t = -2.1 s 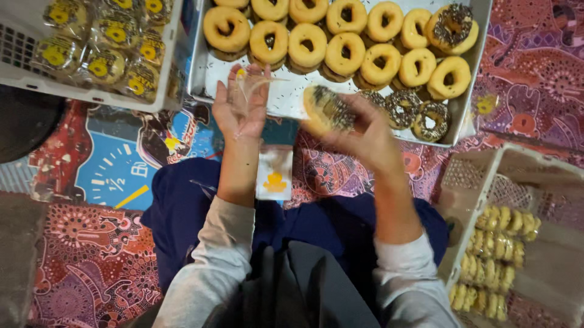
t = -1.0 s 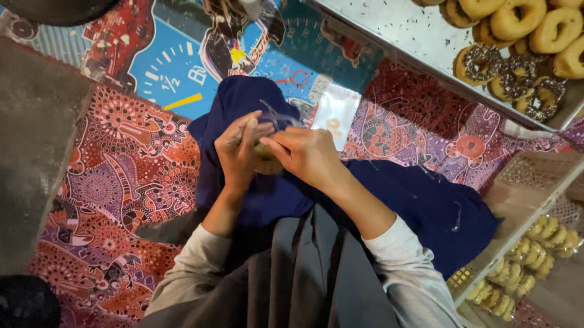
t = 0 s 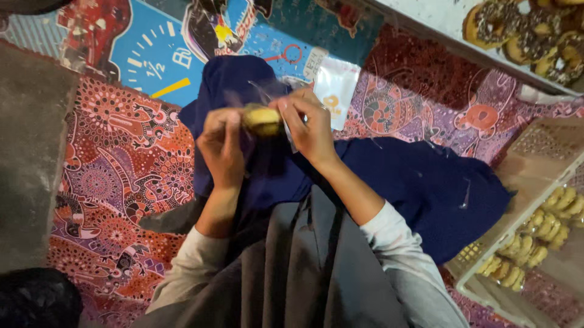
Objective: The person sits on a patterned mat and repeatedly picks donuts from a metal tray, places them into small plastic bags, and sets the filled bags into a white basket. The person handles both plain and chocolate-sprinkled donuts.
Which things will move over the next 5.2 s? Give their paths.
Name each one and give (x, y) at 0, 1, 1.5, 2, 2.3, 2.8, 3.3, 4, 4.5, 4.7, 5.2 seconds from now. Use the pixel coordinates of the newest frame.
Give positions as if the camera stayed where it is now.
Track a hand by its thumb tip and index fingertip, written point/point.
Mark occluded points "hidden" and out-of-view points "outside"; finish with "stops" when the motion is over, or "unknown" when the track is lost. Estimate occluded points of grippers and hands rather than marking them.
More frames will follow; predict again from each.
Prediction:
chocolate-sprinkled donut: (262, 119) (340, 87) (358, 97) (379, 108) stops
chocolate-sprinkled donut: hidden hidden hidden outside (375, 18) (312, 10) (256, 128) (255, 123) (266, 112) (262, 118) (273, 116)
clear bag with yellow logo: (262, 118) (340, 85) (358, 96) (379, 108) stops
clear bag with yellow logo: hidden (345, 68) (385, 26) outside outside (311, 4) (256, 125) (253, 119) (266, 108) (260, 110) (273, 114)
left hand: (236, 118)/(242, 120) (346, 82)/(348, 71) (361, 79)/(362, 52) outside outside (327, 76)/(298, 16) (242, 104)/(246, 101) (242, 113)/(238, 96) (237, 111)/(243, 112) (236, 116)/(240, 125) (253, 125)/(248, 132)
right hand: (282, 102)/(276, 103) (360, 75)/(365, 67) (359, 69)/(373, 38) outside (366, 34)/outside (309, 54)/(333, 5) (262, 116)/(269, 116) (292, 114)/(288, 84) (289, 91)/(282, 97) (285, 109)/(286, 114) (307, 88)/(303, 84)

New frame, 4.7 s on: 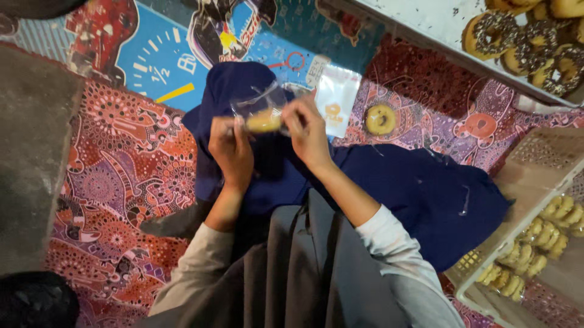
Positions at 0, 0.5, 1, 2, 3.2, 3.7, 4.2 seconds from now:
chocolate-sprinkled donut: (265, 120) (275, 120) (382, 119) stops
chocolate-sprinkled donut: outside outside outside outside (315, 22) (291, 36) (260, 133)
clear bag with yellow logo: (263, 113) (275, 118) (382, 119) stops
clear bag with yellow logo: hidden hidden (341, 101) (337, 29) outside (290, 33) (261, 128)
left hand: (239, 118)/(242, 127) (255, 128)/(250, 135) (338, 96)/(342, 83) (332, 59)/(315, 27) (328, 59)/(295, 33) (313, 111)/(305, 81) (246, 106)/(251, 102)
right hand: (287, 113)/(288, 118) (308, 95)/(305, 91) (394, 110)/(396, 108) (334, 72)/(339, 45) (318, 47)/(340, 0) (303, 78)/(315, 30) (265, 118)/(272, 119)

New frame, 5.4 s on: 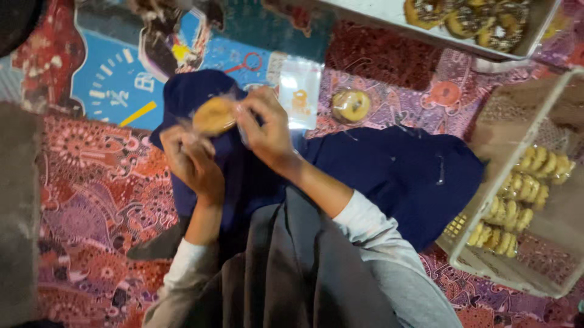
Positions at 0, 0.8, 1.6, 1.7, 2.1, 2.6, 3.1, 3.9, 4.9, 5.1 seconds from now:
chocolate-sprinkled donut: hidden (349, 111) (419, 117) (508, 128) (514, 123) (521, 117) stops
chocolate-sprinkled donut: (351, 105) (351, 105) (428, 116) (517, 126) (519, 123) stops
chocolate-sprinkled donut: (215, 117) (372, 111) (427, 116) (515, 126) (519, 126) stops
clear bag with yellow logo: hidden (349, 111) (419, 117) (508, 128) (514, 123) (521, 117) stops
clear bag with yellow logo: (351, 105) (351, 105) (428, 116) (517, 126) (519, 123) stops
clear bag with yellow logo: (215, 116) (371, 111) (425, 116) (514, 126) (518, 126) stops
large bundle of plastic bags: hidden hidden (529, 51) (529, 51) (529, 51) (509, 22) (453, 88) (397, 117) (471, 131) (512, 106)
left hand: (194, 136)/(202, 139) (326, 94)/(329, 91) (359, 112)/(360, 109) (321, 82)/(316, 72) (282, 90)/(287, 76) (285, 91)/(290, 81) (346, 96)/(348, 97) (371, 93)/(389, 99) (435, 120)/(440, 103) (485, 104)/(489, 77)
right hand: (243, 114)/(245, 114) (378, 106)/(379, 101) (441, 126)/(440, 100) (512, 139)/(507, 118) (527, 132)/(540, 129) (486, 35)/(530, 32) (454, 86)/(456, 80) (418, 131)/(432, 120) (496, 145)/(502, 129) (576, 167)/outside

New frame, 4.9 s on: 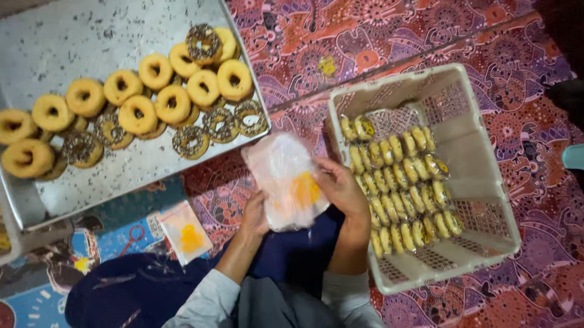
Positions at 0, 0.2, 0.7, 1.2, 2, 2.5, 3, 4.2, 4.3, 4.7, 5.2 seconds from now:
chocolate-sprinkled donut: (138, 115) (138, 115) (138, 115) (138, 115) (138, 115) (138, 115) (138, 115) (138, 115) (138, 115) (128, 179) (98, 210)
clear bag with yellow logo: hidden hidden hidden hidden hidden (197, 212) (197, 212) (117, 198) (104, 196) (100, 196) (107, 203)
large bundle of plastic bags: (286, 180) (306, 140) outside hidden hidden hidden hidden outside stops
small stack of plastic bags: hidden (374, 124) (418, 120) (326, 135) (100, 255) (81, 263) (73, 270) stops
left hand: (267, 186)/(273, 167) (290, 152)/(286, 132) outside (310, 133)/(321, 132) (134, 246)/(128, 236) (122, 235)/(103, 238) (205, 192)/(206, 192) (103, 195)/(92, 193) (84, 199)/(84, 198) (74, 212)/(82, 195) (123, 246)/(86, 221)
right hand: (318, 172)/(317, 157) (389, 143)/(395, 132) (419, 141)/(430, 132) (340, 143)/(345, 122) (157, 240)/(148, 225) (230, 193)/(228, 185) (220, 182)/(226, 169) (141, 147)/(153, 141) (141, 117)/(163, 99) (133, 191)/(135, 147) (126, 220)/(114, 190)

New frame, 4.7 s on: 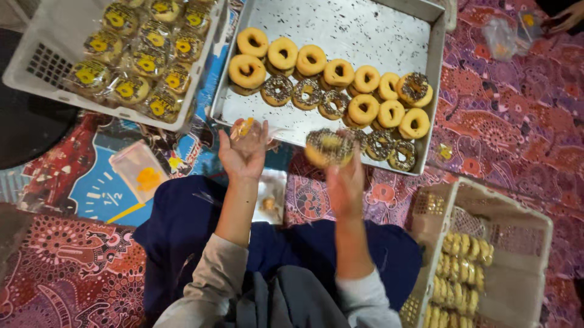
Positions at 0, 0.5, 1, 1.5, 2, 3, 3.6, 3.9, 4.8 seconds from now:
chocolate-sprinkled donut: (328, 149) (296, 155) (208, 239) (220, 226) (222, 231) (312, 194) (312, 202) stops
chocolate-sprinkled donut: (363, 109) (363, 109) (363, 109) (363, 109) (363, 109) (363, 109) (363, 109) (363, 109) (294, 150)
clear bag with yellow logo: (248, 133) (293, 153) (210, 235) (221, 226) (222, 230) (312, 194) (312, 202) stops
clear bag with yellow logo: hidden hidden hidden hidden hidden (275, 192) (278, 188) (295, 164) (268, 123)
left hand: (219, 130)/(241, 123) (301, 196)/(277, 156) (194, 221)/(205, 216) (206, 226)/(210, 218) (195, 215)/(205, 209) (277, 186)/(278, 181) (274, 179)/(271, 167) (299, 183)/(292, 160) (242, 120)/(259, 110)
right hand: (330, 161)/(342, 129) (289, 173)/(305, 147) (211, 230)/(210, 227) (229, 206)/(226, 197) (235, 213)/(224, 212) (318, 185)/(324, 178) (289, 192)/(290, 178) (295, 183)/(299, 163) (295, 163)/(315, 137)

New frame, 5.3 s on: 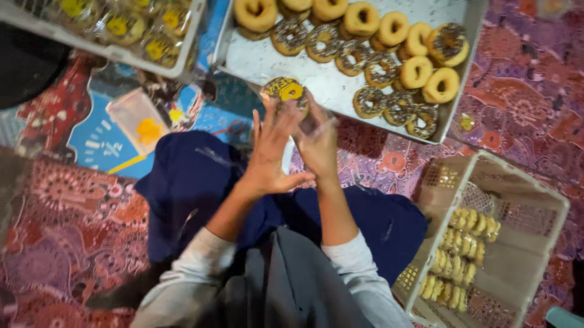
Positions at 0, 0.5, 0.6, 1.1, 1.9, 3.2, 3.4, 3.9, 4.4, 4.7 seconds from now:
chocolate-sprinkled donut: (285, 97) (206, 190) (202, 192) (210, 179) (231, 171) (331, 160) stops
chocolate-sprinkled donut: (289, 36) (289, 36) (289, 36) (289, 36) (289, 36) (289, 36) (289, 36) (293, 71) (243, 103) (236, 130)
clear bag with yellow logo: (285, 94) (209, 185) (205, 187) (211, 173) (231, 170) (331, 160) stops
clear bag with yellow logo: hidden hidden hidden hidden (283, 158) (286, 107) (254, 114) (215, 99) (228, 94) (229, 126)
left hand: (310, 169)/(294, 118) (200, 170)/(206, 164) (202, 174)/(205, 167) (205, 186)/(201, 179) (213, 178)/(213, 184) (282, 140)/(264, 117) (237, 104)/(226, 90) (186, 95)/(203, 88) (233, 98)/(247, 82) (253, 163)/(238, 142)
right hand: (291, 124)/(301, 91) (216, 180)/(218, 178) (215, 184)/(207, 175) (229, 183)/(225, 163) (247, 168)/(251, 171) (283, 138)/(289, 116) (269, 121)/(271, 109) (285, 95)/(303, 67) (246, 122)/(256, 88) (249, 149)/(248, 113)

